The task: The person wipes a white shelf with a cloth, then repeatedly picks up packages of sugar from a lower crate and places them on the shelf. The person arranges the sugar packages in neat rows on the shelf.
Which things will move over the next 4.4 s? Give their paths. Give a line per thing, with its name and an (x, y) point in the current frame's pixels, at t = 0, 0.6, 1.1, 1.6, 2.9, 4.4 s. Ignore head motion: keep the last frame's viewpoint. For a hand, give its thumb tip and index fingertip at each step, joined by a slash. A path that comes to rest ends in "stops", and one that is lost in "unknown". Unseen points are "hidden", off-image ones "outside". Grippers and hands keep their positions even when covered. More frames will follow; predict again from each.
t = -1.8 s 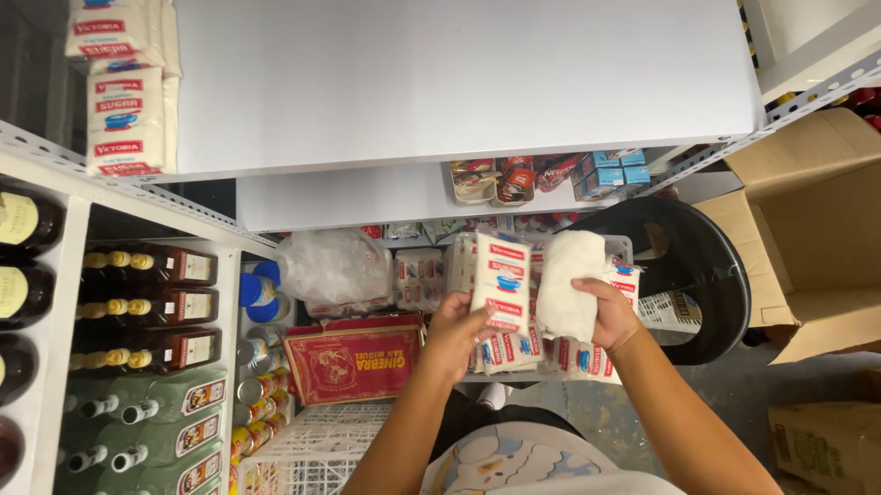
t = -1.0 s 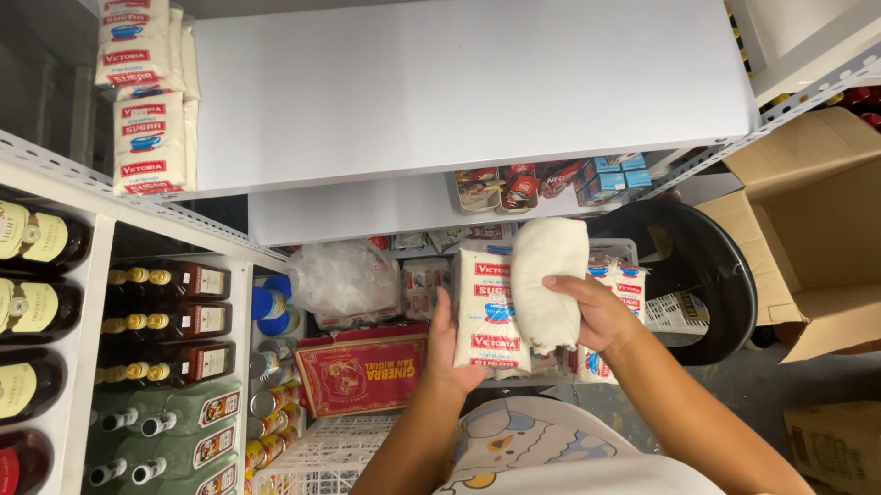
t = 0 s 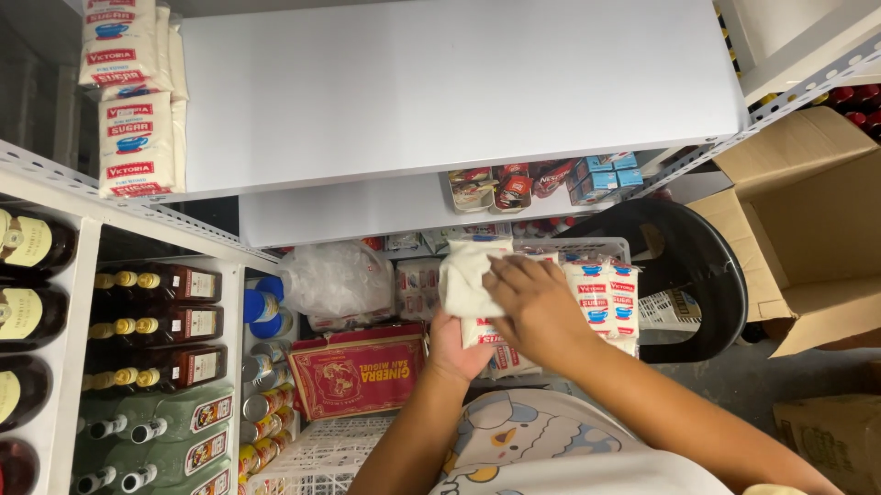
white cloth: (471, 279) (491, 348) (527, 328) (537, 269) (438, 297) (505, 357)
Victoria sugar packet: (480, 319) (471, 281) (481, 284) (483, 273) (453, 257) (407, 320)
left hand: (449, 282)/(484, 266) (446, 279)/(476, 269) (457, 284)/(474, 262) (472, 282)/(453, 241) (419, 290)/(459, 264) (366, 316)/(410, 276)
right hand: (500, 319)/(488, 276) (529, 369)/(515, 340) (533, 297)/(510, 292) (513, 308)/(535, 265) (468, 335)/(447, 293) (524, 350)/(521, 327)

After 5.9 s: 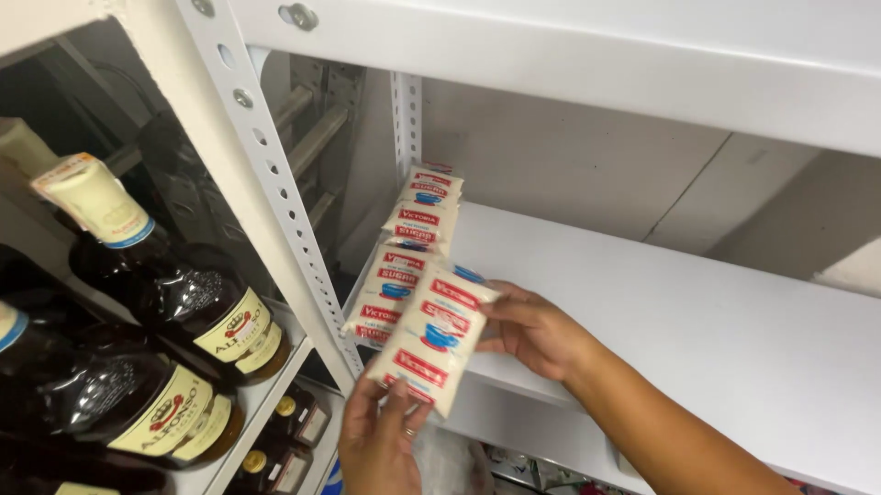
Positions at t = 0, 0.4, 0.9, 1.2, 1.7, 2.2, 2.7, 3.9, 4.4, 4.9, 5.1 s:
Victoria sugar packet: (434, 338) (395, 295) (383, 287) (384, 293) (387, 294) (395, 273) stops
left hand: (403, 387)/(390, 364) (375, 363)/(351, 339) (399, 362)/(363, 330) (408, 359)/(364, 330) (403, 357)/(367, 331) (452, 449)/(416, 421) outside outside outside outside outside
right hand: (487, 303)/(466, 295) (439, 267)/(435, 247) (428, 261)/(422, 234) (433, 269)/(435, 255) (430, 289)/(430, 270) (479, 301)/(472, 296) outside outside outside outside outside

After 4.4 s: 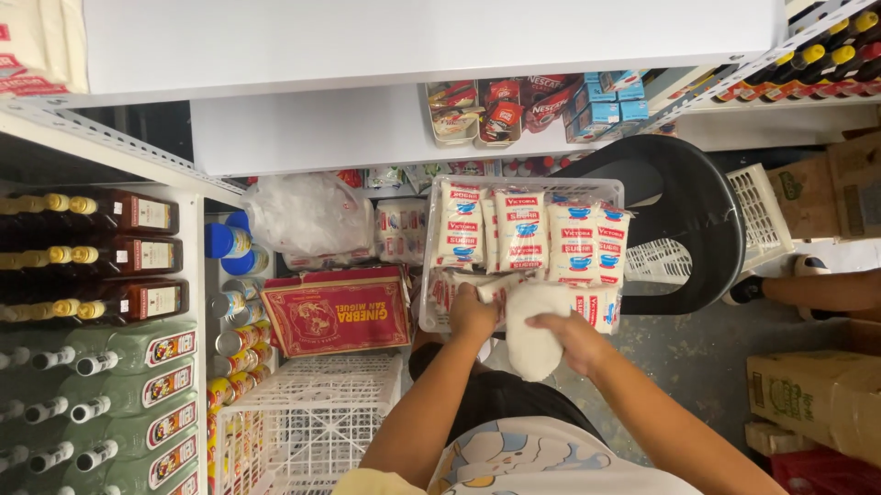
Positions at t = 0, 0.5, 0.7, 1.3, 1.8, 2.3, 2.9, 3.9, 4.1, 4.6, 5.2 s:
white cloth: (534, 327) (540, 316) (541, 317) (546, 232) (435, 220) (409, 307) (526, 269) (407, 294) (450, 259) (417, 205) (414, 320)
Victoria sugar packet: (489, 290) (489, 315) (488, 319) (464, 305) (467, 289) (431, 228) (424, 242) (443, 212) (442, 247) (455, 266) (441, 231)
left hand: (502, 301)/(482, 294) (487, 328)/(476, 305) (424, 301)/(457, 291) (426, 274)/(471, 257) (427, 249)/(466, 236) (392, 236)/(440, 223) (383, 236)/(421, 211) (390, 235)/(446, 213) (391, 236)/(450, 219) (412, 236)/(456, 218) (391, 232)/(454, 212)
right hand: (532, 322)/(523, 313) (542, 304)/(525, 289) (541, 300)/(520, 282) (534, 246)/(538, 222) (465, 263)/(460, 205) (445, 337)/(431, 285) (540, 253)/(531, 242) (445, 325)/(450, 256) (485, 289)/(472, 224) (455, 252)/(446, 191) (456, 352)/(436, 301)

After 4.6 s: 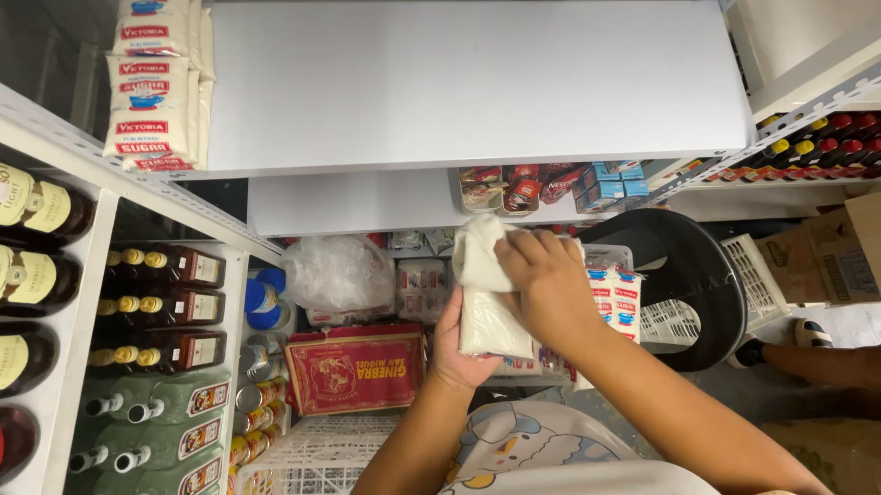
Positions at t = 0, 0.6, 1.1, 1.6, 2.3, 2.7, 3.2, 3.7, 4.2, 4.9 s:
white cloth: (483, 254) (474, 350) (530, 353) (502, 362) (525, 367) stops
Victoria sugar packet: (494, 311) (485, 279) (450, 281) (444, 303) (454, 314) (442, 289) (345, 234) (175, 98) (115, 39) (122, 33)
left hand: (459, 284)/(495, 270) (443, 280)/(497, 264) (407, 277)/(444, 255) (402, 295)/(436, 267) (457, 319)/(450, 266) (464, 333)/(446, 278) (329, 286)/(329, 263) (172, 156)/(144, 125) (48, 80)/(74, 59) (52, 57)/(81, 45)
right hand: (502, 296)/(497, 245) (503, 384)/(487, 337) (541, 353)/(520, 332) (516, 361)/(507, 342) (505, 306)/(488, 319) (465, 276)/(452, 289) (354, 185)/(344, 202) (223, 66)/(225, 59) (156, 13)/outside outside

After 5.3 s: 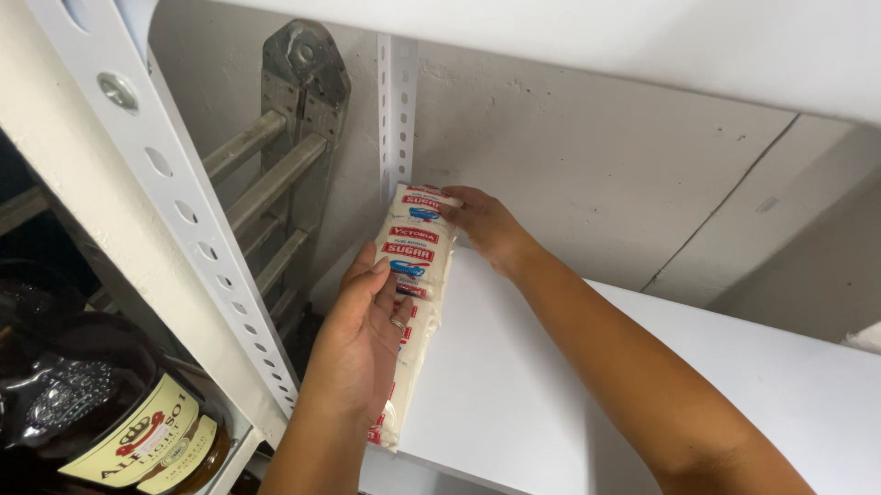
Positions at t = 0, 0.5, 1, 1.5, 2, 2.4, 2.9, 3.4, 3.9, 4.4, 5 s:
Victoria sugar packet: (414, 241) (412, 242) (427, 223) (427, 223) hidden hidden hidden hidden hidden hidden hidden
left hand: (373, 268)/(389, 236) (363, 295)/(376, 259) (382, 488)/(395, 381) outside outside outside outside outside outside outside outside
right hand: (443, 208)/(441, 194) (457, 208)/(459, 189) (516, 347)/(507, 296) outside outside outside outside outside outside outside outside

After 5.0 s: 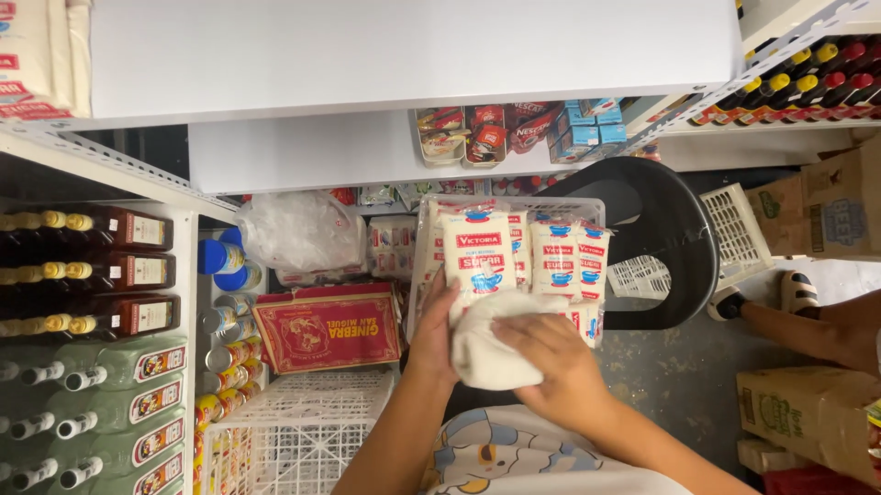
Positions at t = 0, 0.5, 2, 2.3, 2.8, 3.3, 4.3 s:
white cloth: (493, 344) (541, 321) (454, 282) (452, 329) (514, 305) (493, 311) (491, 345)
Victoria sugar packet: (480, 264) (494, 262) (477, 236) (468, 258) (425, 266) (422, 288) (471, 279)
left hand: (449, 280)/(467, 253) (468, 276)/(463, 242) (427, 266)/(461, 249) (423, 264)/(481, 262) (383, 265)/(415, 241) (377, 285)/(413, 264) (469, 307)/(464, 246)
right hand: (512, 368)/(501, 325) (537, 300)/(532, 269) (457, 326)/(453, 268) (469, 364)/(456, 315) (520, 310)/(511, 300) (489, 327)/(478, 308) (474, 243)/(443, 248)

